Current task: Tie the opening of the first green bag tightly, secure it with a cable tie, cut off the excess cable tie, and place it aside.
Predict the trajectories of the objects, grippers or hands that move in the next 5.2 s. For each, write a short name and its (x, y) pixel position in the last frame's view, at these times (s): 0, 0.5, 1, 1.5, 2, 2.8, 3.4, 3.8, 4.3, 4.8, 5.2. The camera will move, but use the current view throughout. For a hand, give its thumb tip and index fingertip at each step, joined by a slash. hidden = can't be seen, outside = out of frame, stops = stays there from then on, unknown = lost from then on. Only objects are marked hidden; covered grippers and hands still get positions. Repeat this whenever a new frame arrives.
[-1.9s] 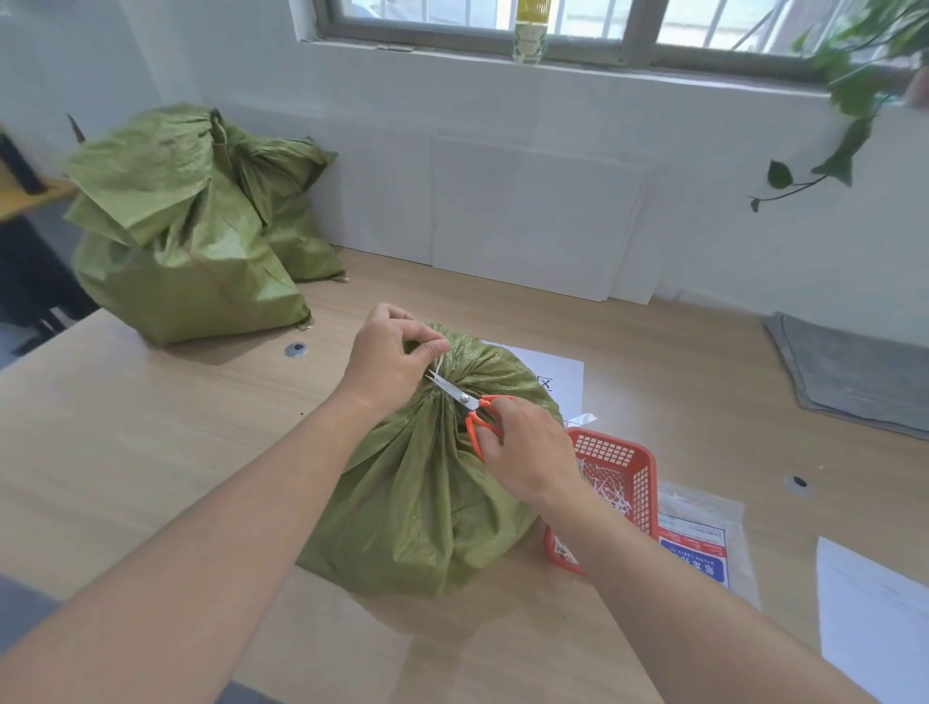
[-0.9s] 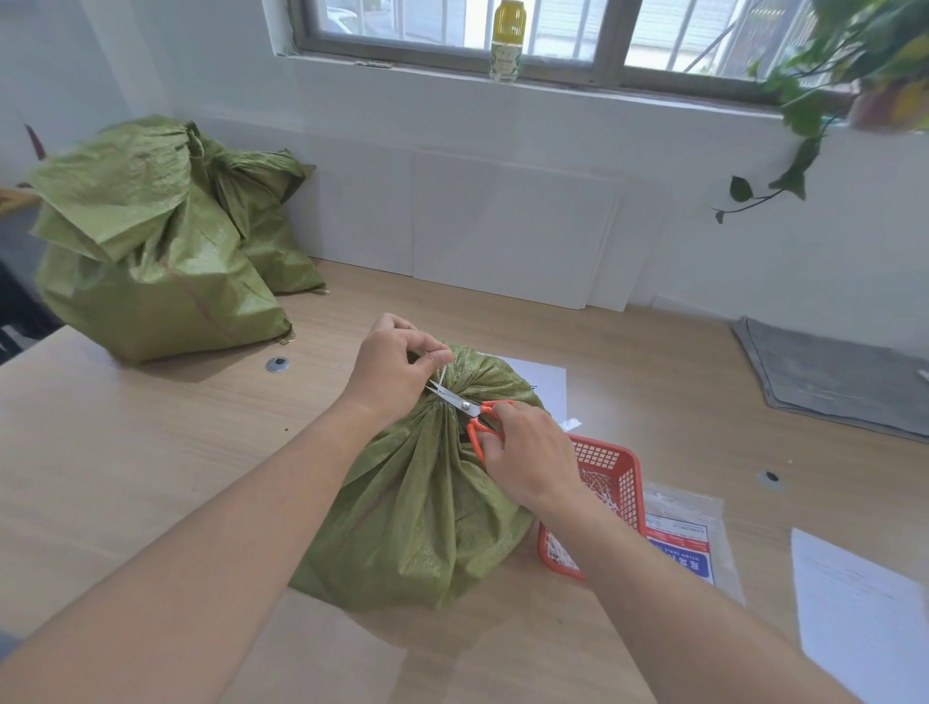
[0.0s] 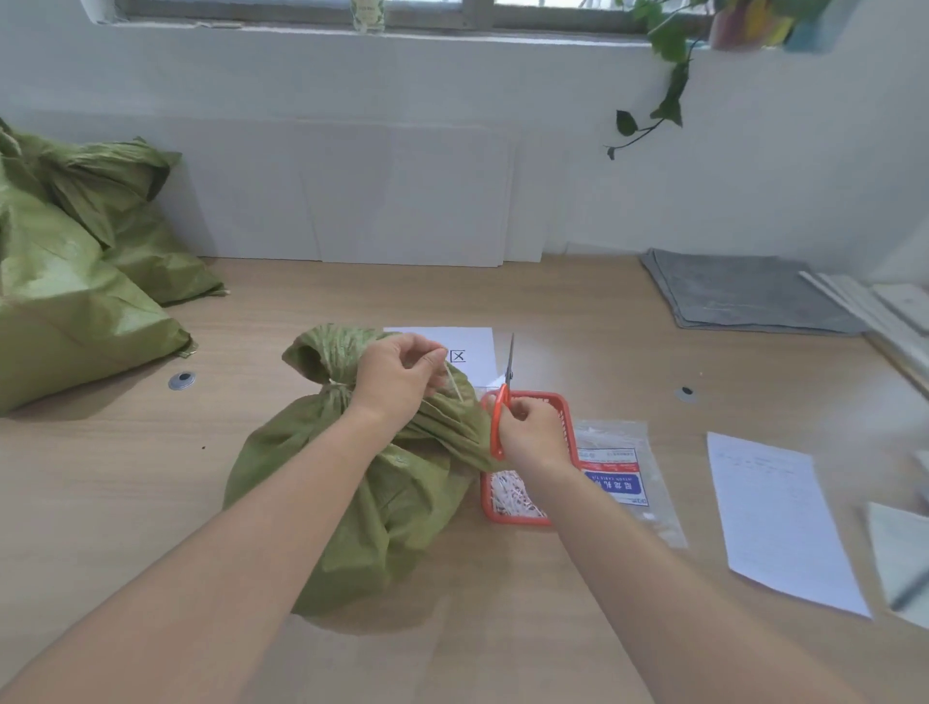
green woven bag: (356, 472) (356, 472) (356, 472) (356, 472) (356, 472) (356, 472) (356, 472) (338, 485) (337, 448) (346, 297) (428, 214)
red-handled scissors: (505, 395) (580, 460) (589, 516) (548, 589) (542, 605) (550, 615) (550, 615) hidden hidden hidden hidden
white cable tie tail: (453, 382) (552, 427) hidden hidden hidden hidden hidden hidden hidden hidden hidden
left hand: (438, 357)/(440, 359) (549, 418)/(551, 416) (563, 426)/(566, 415) (558, 445)/(561, 440) (558, 453)/(556, 449) (517, 372)/(522, 378) (327, 339)/(344, 347) (288, 351)/(306, 379) (268, 272)/(309, 326) (293, 128)/(334, 167) (411, 101)/(440, 128)
right hand: (496, 394)/(493, 430) (577, 474)/(575, 480) (590, 531)/(587, 526) (563, 601)/(575, 593) (561, 595)/(566, 602) (567, 421)/(551, 449) (414, 384)/(397, 418) (354, 413)/(348, 422) (328, 326)/(323, 301) (347, 154)/(333, 165) (441, 117)/(436, 114)

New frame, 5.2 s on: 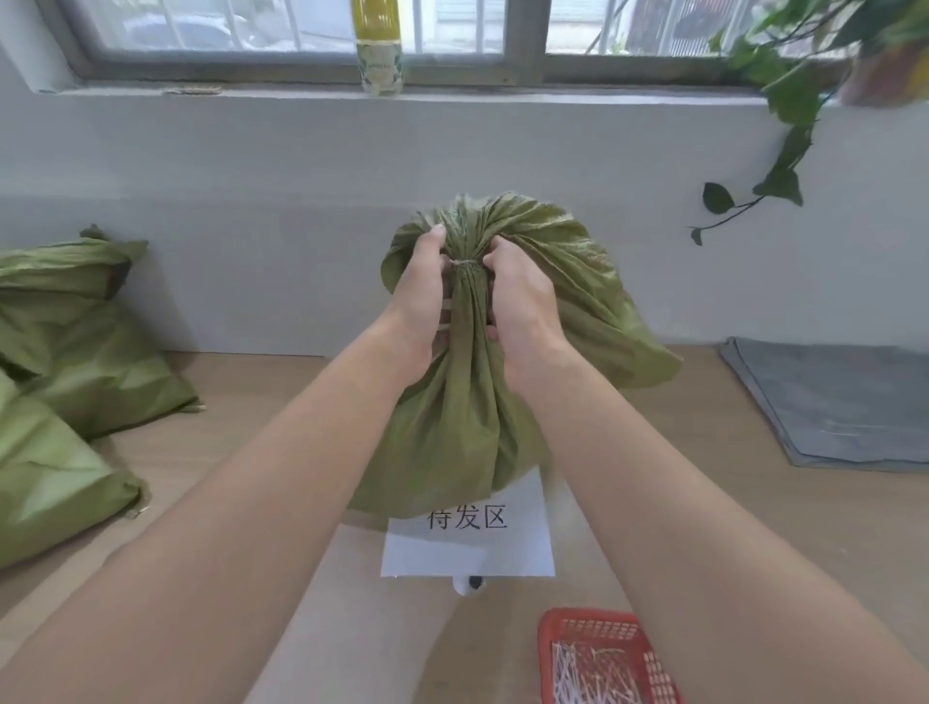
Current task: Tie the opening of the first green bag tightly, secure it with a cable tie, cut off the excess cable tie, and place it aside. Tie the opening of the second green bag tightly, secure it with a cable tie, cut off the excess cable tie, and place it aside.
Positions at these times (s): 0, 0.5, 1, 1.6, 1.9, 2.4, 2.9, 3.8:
green woven bag: (464, 377) (603, 364) (607, 399) stops
green woven bag: (44, 479) (44, 479) (44, 479) (44, 479) (44, 479) (44, 479) (44, 479) outside
left hand: (444, 232)/(492, 276) (563, 260)/(582, 281) (519, 251)/(534, 263) outside/(54, 307) unknown
right hand: (494, 258)/(482, 243) (637, 271)/(622, 262) (611, 270)/(588, 269) (195, 347)/(168, 395) unknown

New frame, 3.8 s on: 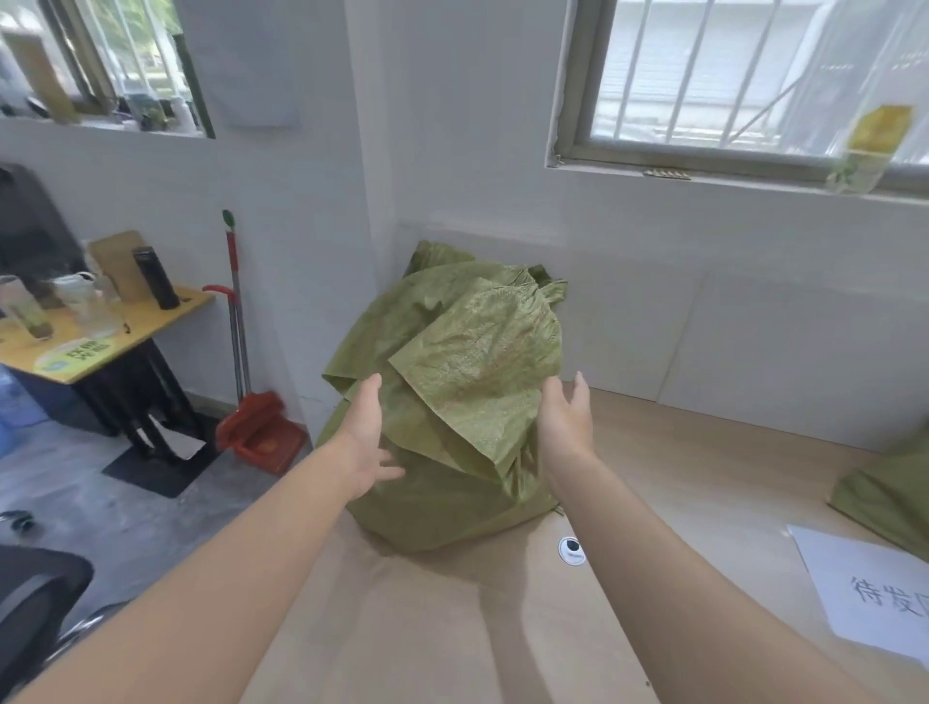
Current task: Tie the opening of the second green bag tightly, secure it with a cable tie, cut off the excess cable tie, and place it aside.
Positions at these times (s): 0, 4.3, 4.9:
green woven bag: (450, 406) outside outside
left hand: (378, 373)/(392, 400) outside outside
right hand: (551, 384)/(577, 370) outside unknown

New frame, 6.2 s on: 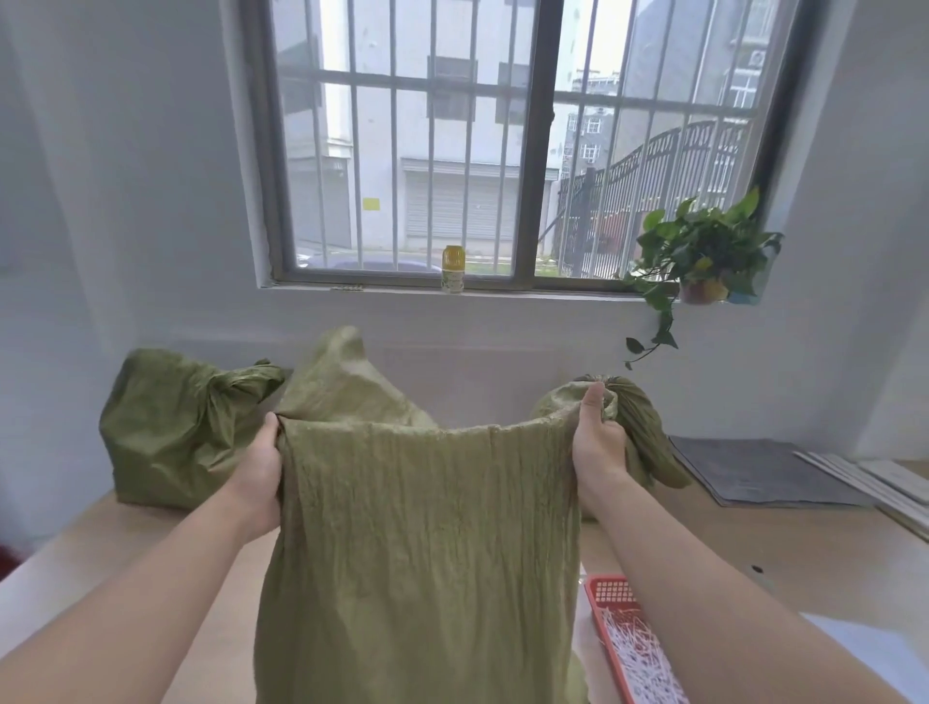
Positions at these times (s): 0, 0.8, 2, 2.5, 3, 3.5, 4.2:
green woven bag: (421, 544) (431, 548) (436, 566) (429, 568) (437, 569) (444, 560) (449, 567)
left hand: (274, 409)/(337, 432) (355, 456)/(362, 453) (389, 448)/(395, 444) (382, 441)/(385, 448) (440, 445)/(419, 466) (425, 443)/(425, 449) (429, 451)/(439, 457)
right hand: (604, 381)/(579, 422) (520, 423)/(535, 426) (519, 416)/(521, 427) (464, 444)/(482, 456) (488, 438)/(494, 435) (488, 439)/(483, 436) (450, 449)/(448, 459)

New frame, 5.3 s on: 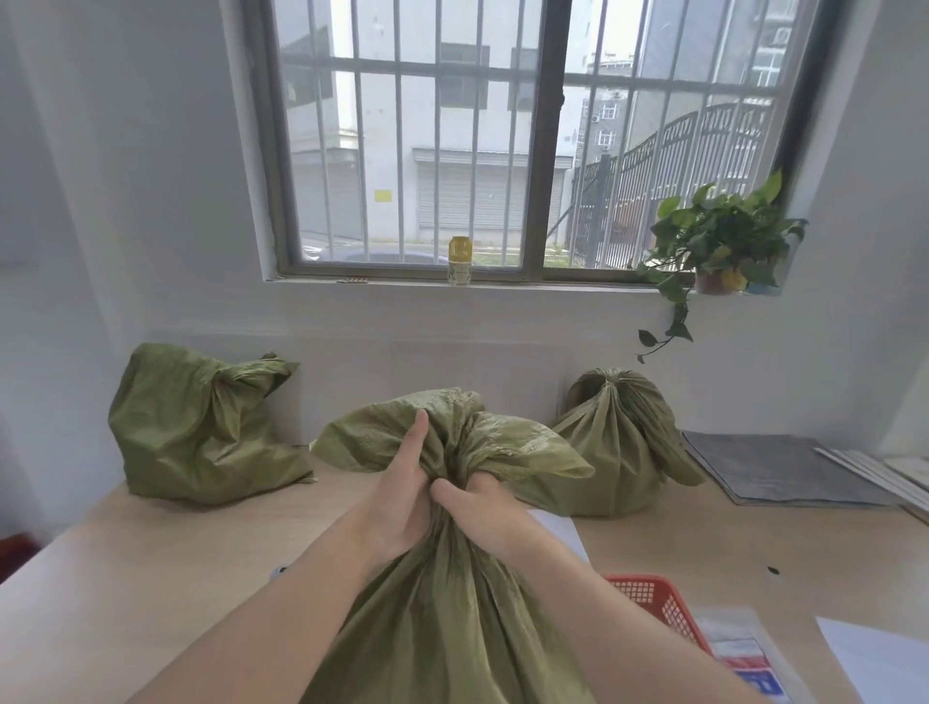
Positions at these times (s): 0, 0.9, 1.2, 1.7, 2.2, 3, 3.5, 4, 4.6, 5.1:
green woven bag: (443, 581) (420, 600) (421, 606) (433, 613) (476, 606) (464, 632) (425, 591) (413, 615) (439, 690) outside
left hand: (428, 413)/(482, 439) (441, 423)/(437, 444) (418, 414)/(427, 422) (461, 550)/(458, 492) (513, 509)/(470, 492) (474, 538)/(474, 527) (429, 504)/(434, 492) (474, 566)/(486, 570) (624, 669)/(584, 672) outside
right hand: (432, 485)/(436, 506) (425, 486)/(414, 492) (441, 504)/(430, 499) (422, 453)/(435, 458) (413, 464)/(431, 445) (433, 470)/(435, 469) (429, 451)/(425, 439) (492, 477)/(498, 472) (682, 684)/(667, 683) outside

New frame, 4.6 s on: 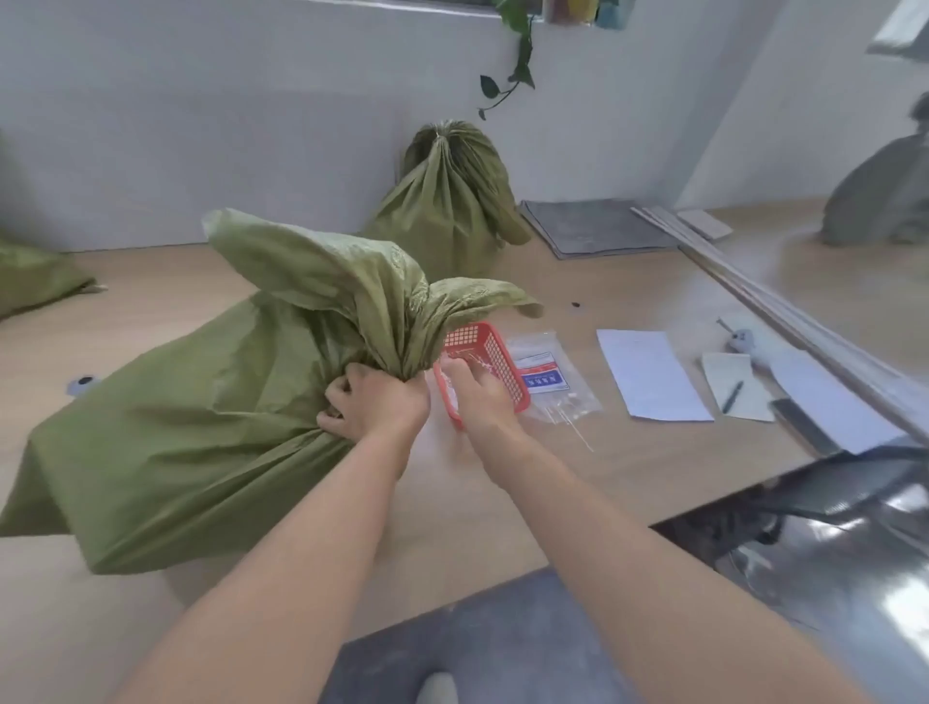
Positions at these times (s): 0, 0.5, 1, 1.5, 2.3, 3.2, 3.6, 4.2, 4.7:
green woven bag: (218, 421) (335, 444) (397, 422) (406, 405) (399, 412) (392, 423) (381, 430) (307, 427) (321, 398)
white cable tie: (579, 434) (579, 434) (579, 434) (576, 434) (571, 451) (571, 464) (516, 419) hidden hidden
left hand: (405, 370)/(376, 382) (491, 420)/(472, 426) (514, 402)/(496, 406) (516, 394)/(502, 392) (512, 404)/(502, 399) (509, 408)/(498, 405) (502, 396)/(489, 391) (407, 330)/(384, 330) (325, 268)/(341, 271)
right hand: (440, 364)/(437, 370) (574, 444)/(555, 428) (583, 457)/(580, 463) (586, 470)/(580, 463) (583, 484)/(578, 480) (586, 486)/(581, 481) (537, 426)/(533, 434) (416, 329)/(422, 341) (328, 289)/(293, 289)

